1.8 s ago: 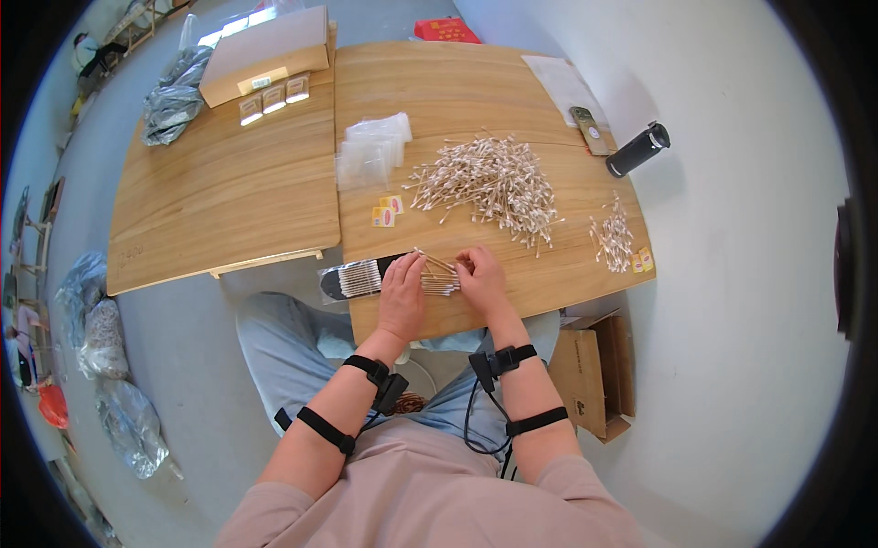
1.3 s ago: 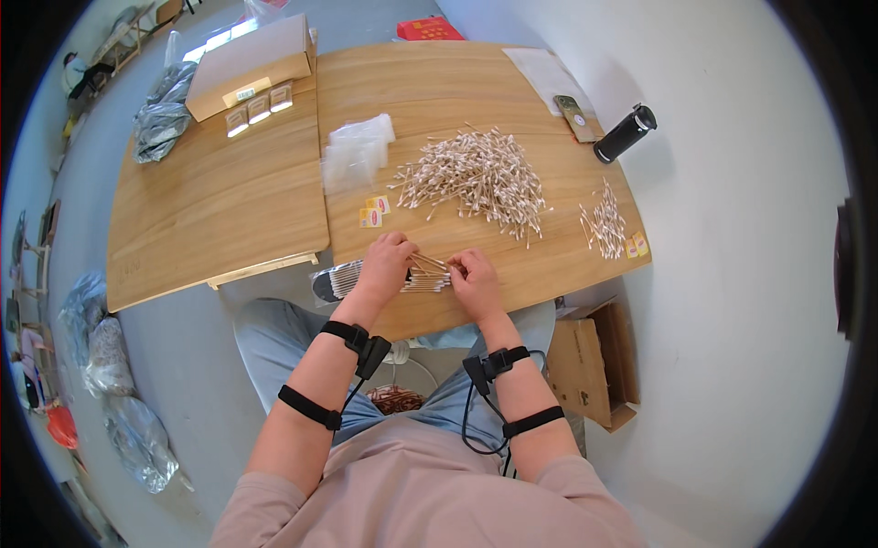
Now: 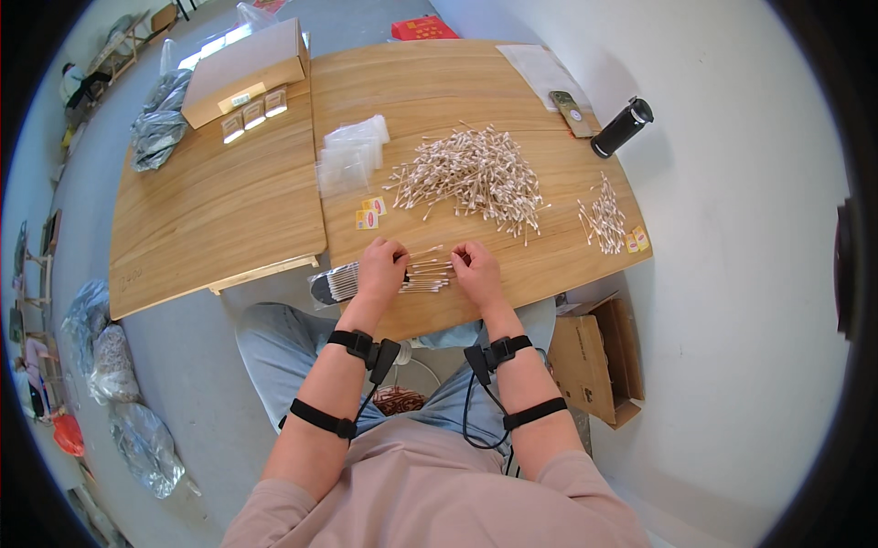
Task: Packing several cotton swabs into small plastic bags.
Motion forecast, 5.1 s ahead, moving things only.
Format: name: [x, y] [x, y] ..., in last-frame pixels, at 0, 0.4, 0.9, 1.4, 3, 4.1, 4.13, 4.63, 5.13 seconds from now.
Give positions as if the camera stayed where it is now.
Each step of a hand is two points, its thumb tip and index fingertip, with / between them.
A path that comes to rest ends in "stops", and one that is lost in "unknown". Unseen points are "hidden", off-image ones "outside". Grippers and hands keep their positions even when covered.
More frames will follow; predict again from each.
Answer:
left hand: [404, 257]/[401, 255] [411, 251]/[407, 247] [406, 251]/[418, 243] [421, 263]/[418, 243] unknown
right hand: [453, 255]/[455, 253] [455, 252]/[456, 251] [460, 251]/[457, 242] [467, 248]/[455, 241] [458, 272]/[451, 281] [454, 269]/[452, 271] [454, 269]/[452, 270] [451, 268]/[451, 267] [454, 217]/[465, 214]

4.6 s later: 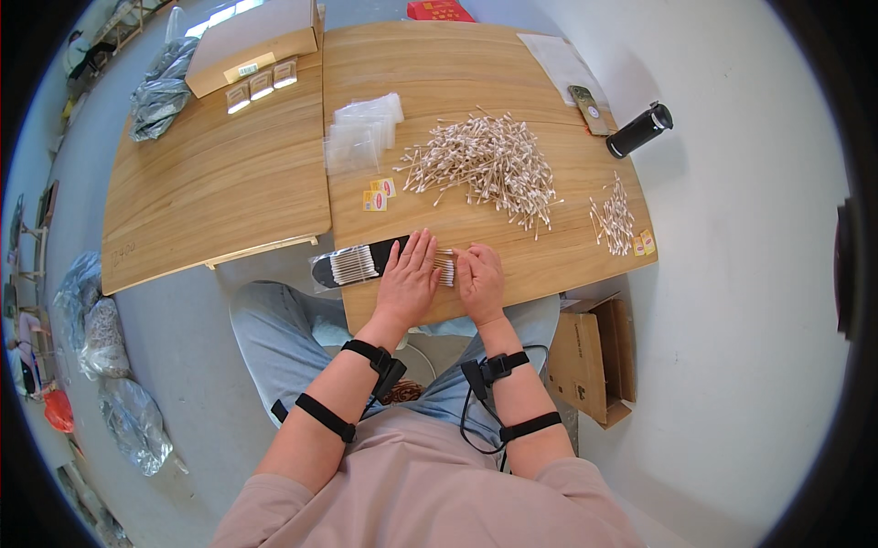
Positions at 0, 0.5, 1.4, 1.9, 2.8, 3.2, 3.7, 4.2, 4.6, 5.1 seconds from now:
first bunch of cotton swabs: [442, 267] [440, 270] [442, 269] [444, 268] [415, 256] [400, 256] [385, 259] [374, 261] stops
right hand: [459, 257]/[458, 256] [464, 205]/[475, 202] [455, 237]/[452, 234] [445, 280]/[457, 247] [423, 274]/[433, 237] [410, 272]/[412, 234] [394, 275]/[391, 236] [379, 285]/[385, 238] [390, 281]/[404, 230] [380, 286]/[392, 235]

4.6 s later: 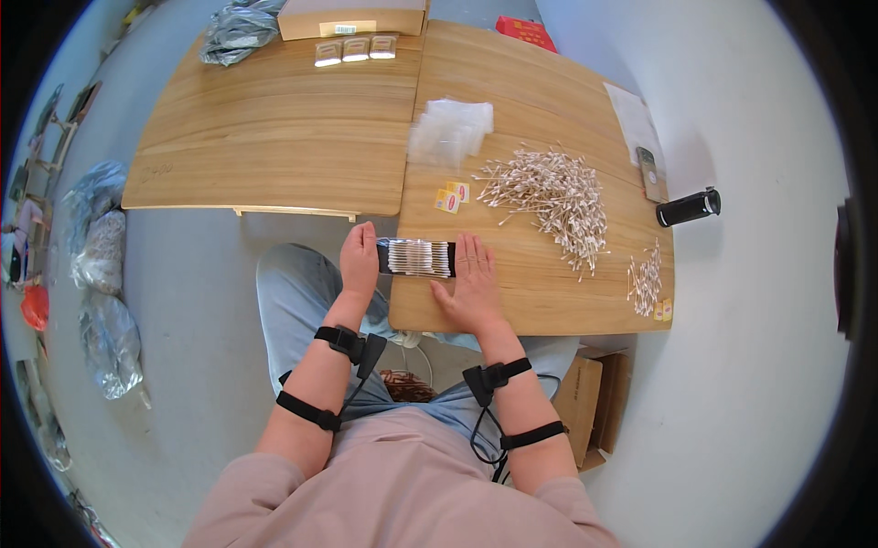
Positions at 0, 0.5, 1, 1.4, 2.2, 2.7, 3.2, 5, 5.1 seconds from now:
yellow label card: [447, 201] [447, 201] [447, 201] [447, 201] [447, 201] [447, 201] [447, 201] [444, 245] [445, 249]
left hand: [369, 223]/[373, 231] [388, 228]/[383, 247] [389, 228]/[384, 247] [380, 237]/[382, 250] [387, 228]/[388, 249] [382, 257]/[381, 256] [381, 256]/[384, 260] [402, 249]/[387, 222] [397, 247]/[381, 222]
right hand: [434, 282]/[462, 236] [422, 284]/[448, 238] [408, 284]/[438, 236] [416, 289]/[445, 243] [413, 279]/[437, 235] [431, 279]/[450, 243] [425, 290]/[443, 255] [449, 239]/[451, 238] [449, 242]/[452, 240]

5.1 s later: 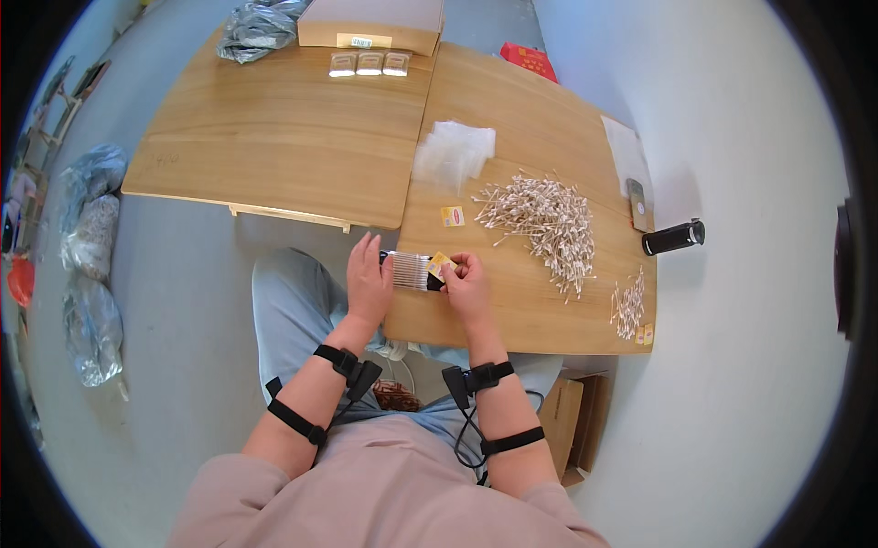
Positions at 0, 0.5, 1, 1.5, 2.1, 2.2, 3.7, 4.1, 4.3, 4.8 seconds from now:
yellow label card: [442, 266] [426, 274] [408, 271] stops
second bunch of cotton swabs: hidden hidden hidden hidden [540, 279] [532, 277] [477, 294] stops
left hand: [395, 261]/[381, 236] [398, 258]/[370, 241] [396, 257]/[379, 235] [397, 261]/[375, 237] [464, 301]/[472, 269] [461, 300]/[469, 270] [453, 300]/[464, 289] [464, 286]/[469, 279] [462, 292]/[465, 284] [460, 291]/[458, 287]
right hand: [445, 260]/[447, 258] [429, 270]/[435, 265] [418, 264]/[424, 258] [426, 263]/[431, 254] [525, 287]/[548, 275] [512, 289]/[538, 277] [493, 300]/[494, 298] [491, 304]/[491, 299] [507, 304]/[512, 298] [500, 293]/[506, 293]

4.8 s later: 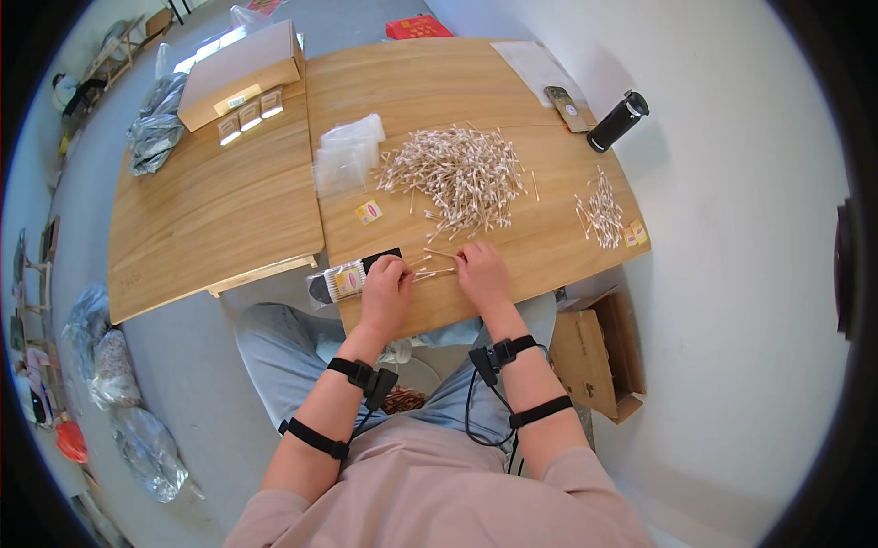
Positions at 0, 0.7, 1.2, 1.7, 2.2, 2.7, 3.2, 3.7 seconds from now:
left hand: [413, 276]/[408, 273] [418, 275]/[415, 267] [423, 283]/[419, 263] [428, 288]/[420, 261] [430, 284]/[423, 255] [422, 290]/[415, 272] [426, 288]/[419, 261] [424, 291]/[417, 263]
right hand: [458, 259]/[463, 257] [460, 252]/[461, 246] [458, 251]/[462, 251] [464, 260]/[465, 249] [457, 271]/[451, 263] [484, 269]/[483, 263] [474, 263]/[478, 258] [446, 259]/[447, 250]

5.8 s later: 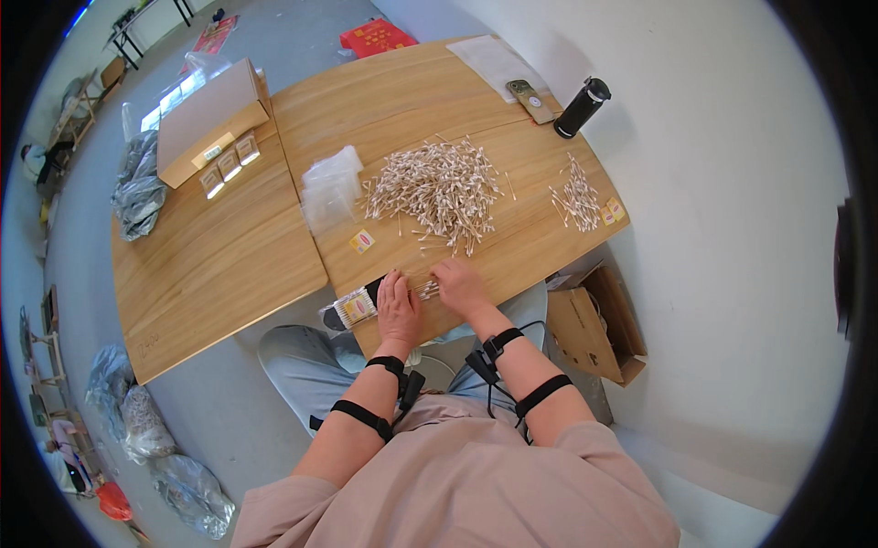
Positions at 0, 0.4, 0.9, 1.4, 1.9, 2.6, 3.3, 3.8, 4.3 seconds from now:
right hand: [439, 277]/[436, 272] [444, 275]/[448, 270] [430, 270]/[430, 268] [423, 271]/[421, 266] [423, 261]/[423, 255] [407, 246]/[412, 243] [438, 259]/[436, 256] [440, 267]/[435, 257] [451, 262]/[443, 254]

